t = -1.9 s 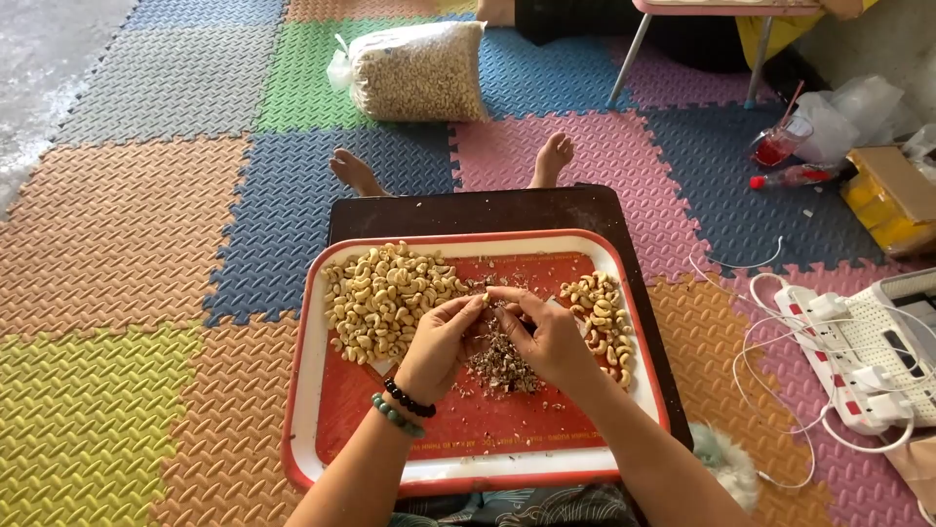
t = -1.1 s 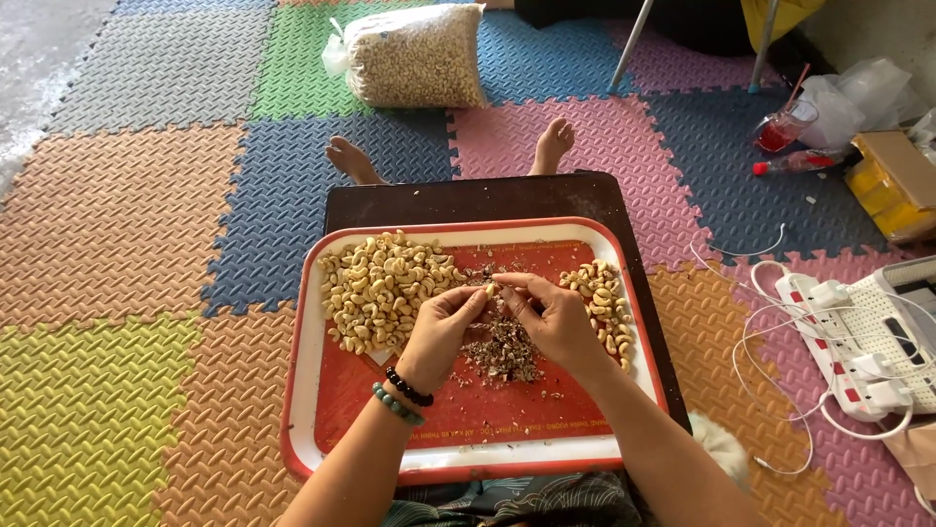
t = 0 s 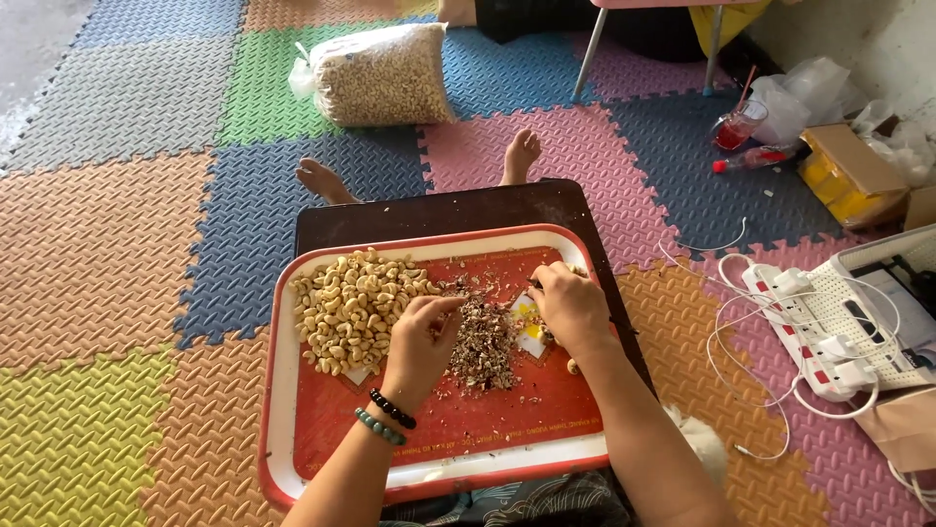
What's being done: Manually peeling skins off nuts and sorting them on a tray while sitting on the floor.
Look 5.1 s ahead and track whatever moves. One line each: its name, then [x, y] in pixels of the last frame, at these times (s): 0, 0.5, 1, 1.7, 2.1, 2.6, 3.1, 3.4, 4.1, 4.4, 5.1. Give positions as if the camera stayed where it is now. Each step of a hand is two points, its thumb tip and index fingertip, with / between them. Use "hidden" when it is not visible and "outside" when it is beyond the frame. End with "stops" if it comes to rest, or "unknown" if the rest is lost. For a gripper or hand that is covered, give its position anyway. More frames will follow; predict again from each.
small black-handled knife: [537, 284] [501, 310] [501, 305] [495, 313] [496, 313] [498, 313] stops
right hand: [534, 292]/[536, 282] [475, 315]/[471, 305] [481, 301]/[466, 285] [468, 312]/[459, 292] [467, 309]/[459, 295] [468, 306]/[458, 295] [472, 306]/[463, 296] [475, 310]/[466, 294] [480, 301]/[470, 290] stops

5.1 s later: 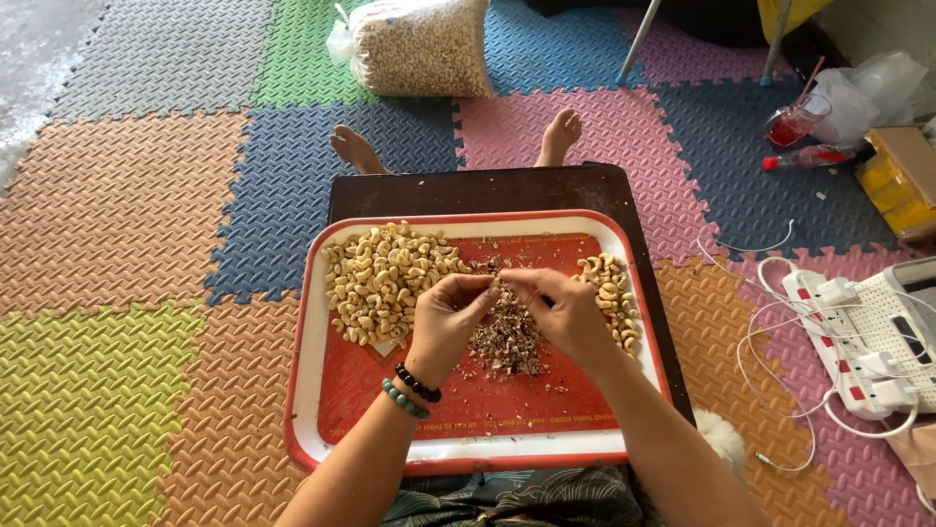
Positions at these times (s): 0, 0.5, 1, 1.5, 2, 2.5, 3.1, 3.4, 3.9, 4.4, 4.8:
small black-handled knife: [537, 294] [600, 265] [536, 292] [519, 302] [523, 302] [527, 301] [528, 295] [528, 293] [612, 256] [581, 274] [536, 299]
cashew nut: hidden hidden [501, 286] [482, 284] [482, 290] [492, 290] [492, 284] [496, 284] hidden hidden hidden
left hand: [496, 292]/[492, 282] [460, 279]/[465, 264] [493, 295]/[496, 280] [474, 285]/[483, 278] [474, 291]/[485, 285] [488, 299]/[489, 273] [492, 297]/[491, 275] [498, 299]/[488, 273] [449, 271]/[446, 250] [498, 307]/[504, 290] [504, 310]/[506, 295]
right hand: [512, 286]/[501, 273] [581, 269]/[582, 226] [506, 300]/[505, 252] [496, 299]/[484, 276] [499, 301]/[485, 290] [501, 300]/[489, 276] [510, 296]/[493, 280] [508, 293]/[496, 273] [588, 251]/[602, 213] [573, 285]/[559, 253] [509, 306]/[499, 261]

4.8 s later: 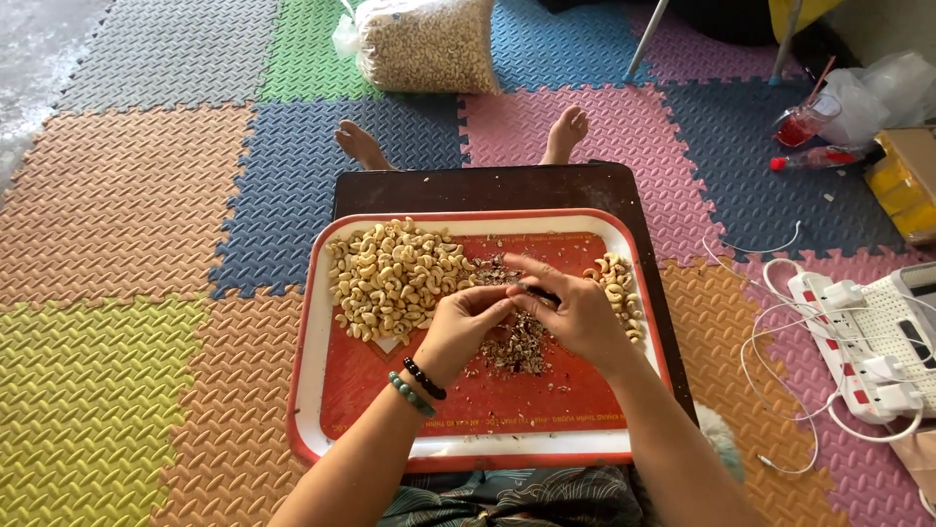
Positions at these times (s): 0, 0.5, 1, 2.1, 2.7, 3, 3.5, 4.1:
cashew nut: [515, 291] [494, 277] [499, 277] [494, 272] [491, 274] [498, 279] stops
left hand: [508, 305]/[510, 290] [488, 284]/[493, 268] [496, 286]/[498, 266] [485, 277]/[493, 271] [484, 277]/[494, 269] [494, 287]/[494, 267] [494, 289]/[492, 274] [498, 293]/[494, 277]
right hand: [513, 301]/[503, 255] [510, 292]/[499, 270] [509, 288]/[502, 267] [511, 284]/[499, 267] [510, 290]/[498, 271] [507, 291]/[501, 270] [513, 290]/[500, 278] [508, 290]/[499, 280]

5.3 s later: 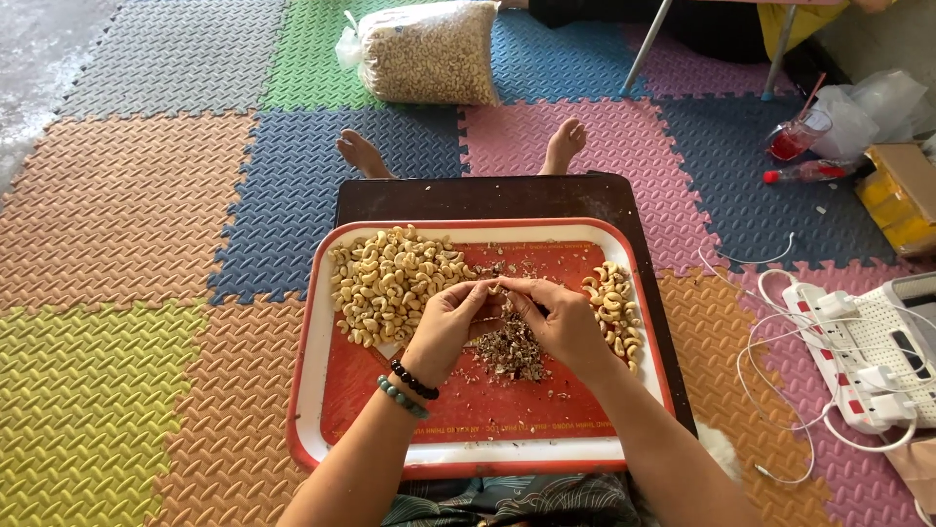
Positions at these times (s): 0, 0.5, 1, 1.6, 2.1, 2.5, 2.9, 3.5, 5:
small black-handled knife: [534, 303] [610, 272] [553, 289] [590, 271] [587, 282] [602, 308] [556, 295] [532, 305] [536, 295]
cashew nut: hidden hidden [520, 289] [499, 292] hidden hidden hidden hidden hidden
cashew nut: hidden hidden hidden hidden hidden hidden [519, 294] [495, 287] [499, 287]
left hand: [480, 283]/[496, 282] [459, 271]/[459, 253] [511, 307]/[513, 271] [502, 301]/[497, 286] [471, 286]/[478, 268] [493, 305]/[501, 291] [507, 315]/[507, 290] [494, 300]/[490, 294] [497, 298]/[494, 297]
right hand: [507, 294]/[496, 280] [590, 275]/[596, 225] [526, 290]/[529, 250] [560, 267]/[589, 217] [572, 293]/[570, 248] [558, 302]/[551, 253] [527, 298]/[535, 243] [510, 302]/[501, 280] [517, 295]/[503, 279]

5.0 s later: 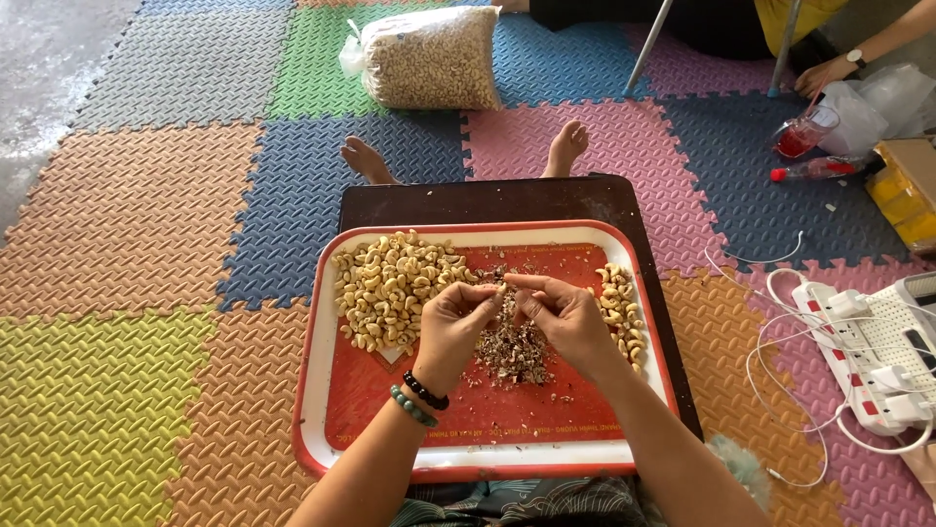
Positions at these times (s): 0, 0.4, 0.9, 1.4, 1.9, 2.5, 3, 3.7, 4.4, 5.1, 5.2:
small black-handled knife: [538, 296] [542, 295] [609, 274] [585, 290] [550, 296] [534, 306] hidden hidden [538, 312] [534, 305] [534, 304]
cashew nut: hidden hidden hidden hidden [511, 297] [492, 290] [495, 295] [494, 292] stops
left hand: [500, 299]/[496, 298] [500, 297]/[495, 295] [443, 272]/[439, 259] [512, 314]/[520, 292] [504, 310]/[507, 291] [498, 302]/[489, 289] [498, 304]/[495, 290] [496, 302]/[492, 288] [493, 298]/[493, 279] stops
right hand: [518, 296]/[505, 280] [520, 292]/[507, 282] [583, 273]/[588, 238] [562, 302]/[559, 270] [519, 284]/[525, 247] [512, 302]/[501, 285] [511, 302]/[500, 292] [510, 302]/[497, 293] [511, 309]/[500, 297] [512, 307]/[499, 290] [509, 306]/[499, 287]

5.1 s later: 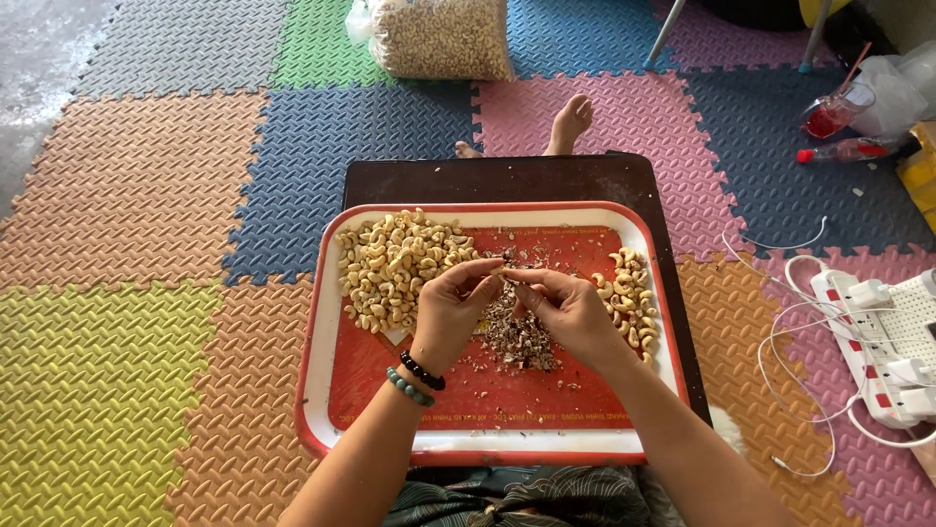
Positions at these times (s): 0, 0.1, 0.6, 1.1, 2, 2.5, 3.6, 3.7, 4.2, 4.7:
small black-handled knife: [541, 291] [541, 290] [535, 286] [547, 297] [560, 282] [548, 296] stops
cashew nut: hidden hidden hidden hidden [518, 286] [494, 273] [503, 275] stops
left hand: [496, 278]/[499, 258] [497, 281]/[499, 260] [495, 281]/[501, 262] [493, 279]/[500, 264] [507, 287]/[512, 275] [477, 275]/[488, 258] [507, 287]/[498, 259] stops
right hand: [518, 293]/[505, 275] [516, 292]/[506, 272] [516, 293]/[506, 272] [522, 292]/[510, 279] [519, 298]/[533, 236] [522, 286]/[514, 273] [515, 293]/[506, 271] [513, 291]/[502, 273] [520, 290]/[507, 275] [522, 285]/[510, 271]

